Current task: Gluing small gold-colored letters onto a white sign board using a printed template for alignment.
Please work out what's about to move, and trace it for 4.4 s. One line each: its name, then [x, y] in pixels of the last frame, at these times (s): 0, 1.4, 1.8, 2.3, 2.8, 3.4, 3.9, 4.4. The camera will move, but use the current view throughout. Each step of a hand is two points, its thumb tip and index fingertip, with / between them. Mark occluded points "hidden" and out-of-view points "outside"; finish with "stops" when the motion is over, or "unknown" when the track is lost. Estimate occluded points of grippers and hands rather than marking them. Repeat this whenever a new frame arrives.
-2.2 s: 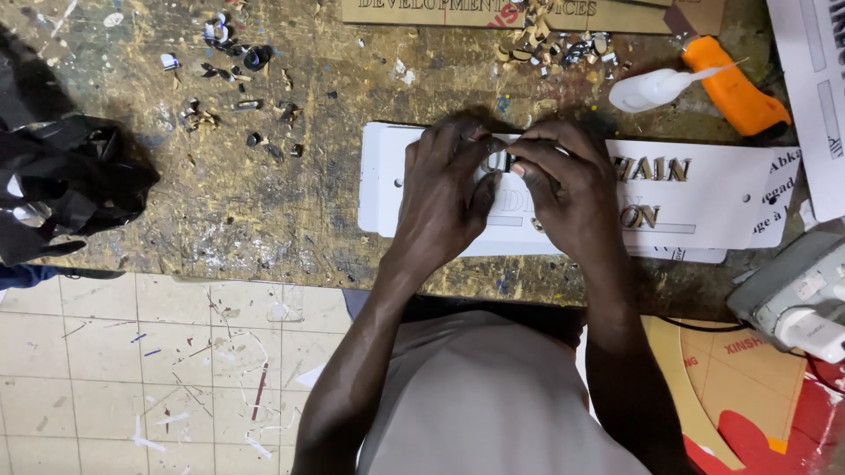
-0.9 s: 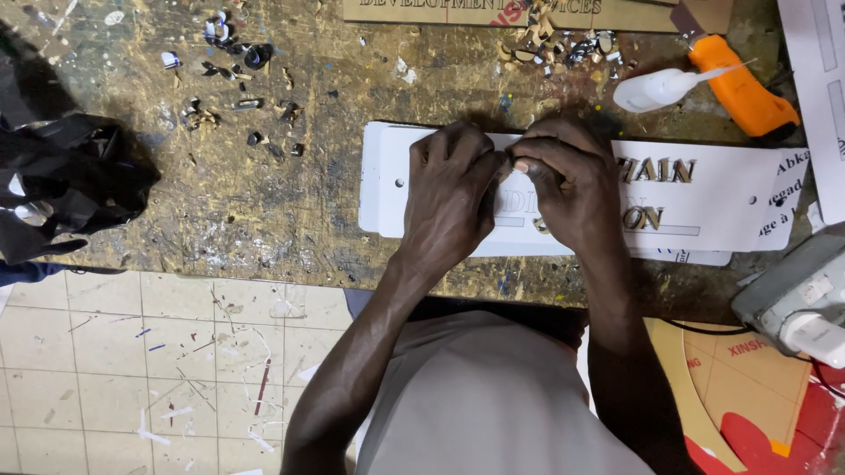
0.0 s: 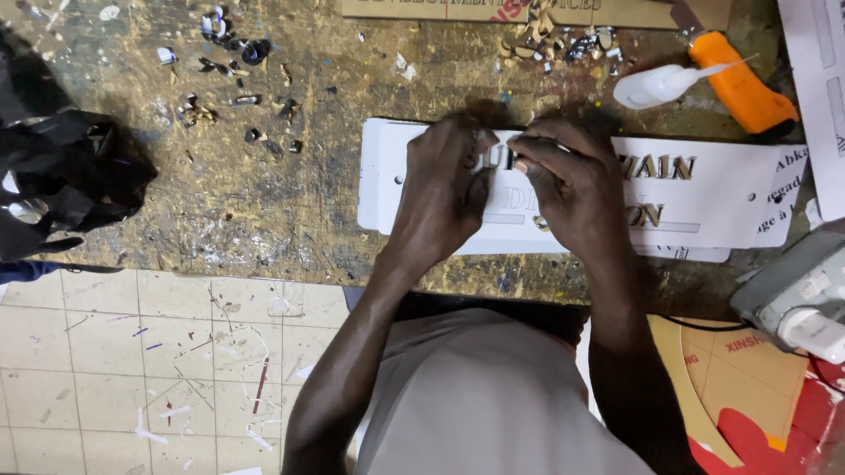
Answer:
white plastic glue bottle: [656, 86] [656, 86] [656, 86] [656, 86] [656, 86] [660, 91] [702, 121] [674, 156]
small gold letter P: hidden hidden hidden hidden hidden hidden [483, 153] [468, 133]
left hand: [499, 168]/[506, 146] [495, 171]/[503, 172] [493, 175]/[501, 177] [495, 177]/[503, 178] [507, 180]/[521, 142] [574, 187]/[572, 149] [475, 167]/[475, 167] [463, 149]/[461, 120]
right hand: [524, 157]/[508, 143] [519, 150]/[510, 143] [521, 148]/[510, 141] [522, 149]/[511, 142] [590, 156]/[584, 129] [635, 118]/[698, 56] [691, 136]/[746, 79] [683, 164]/[677, 135]

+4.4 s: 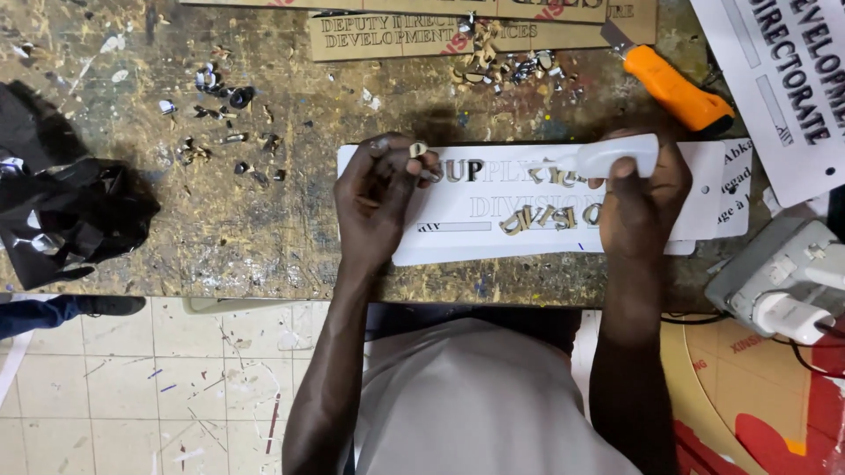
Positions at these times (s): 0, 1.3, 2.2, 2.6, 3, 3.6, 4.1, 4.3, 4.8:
white plastic glue bottle: [617, 157] [610, 162] [609, 168] [606, 166] [599, 168] [590, 168] stops
small gold letter P: [419, 150] [504, 136] [492, 131] [453, 138] [456, 151] stops
left hand: [415, 164]/[411, 140] [499, 145]/[503, 131] [494, 139]/[496, 129] [458, 154]/[452, 135] [457, 167]/[447, 148] stops
right hand: [621, 163]/[617, 138] [610, 154]/[616, 149] [604, 158]/[612, 156] [604, 163]/[614, 156] [599, 165]/[604, 158] [587, 165]/[595, 154] stops

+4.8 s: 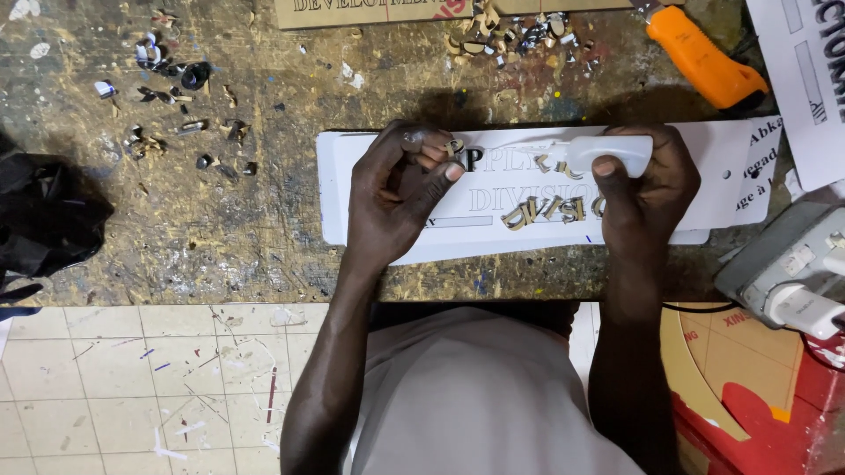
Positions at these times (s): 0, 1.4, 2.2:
white plastic glue bottle: [607, 154] [619, 154] [638, 147]
right hand: [601, 157]/[615, 142] [619, 150]/[621, 145] [633, 149]/[640, 134]

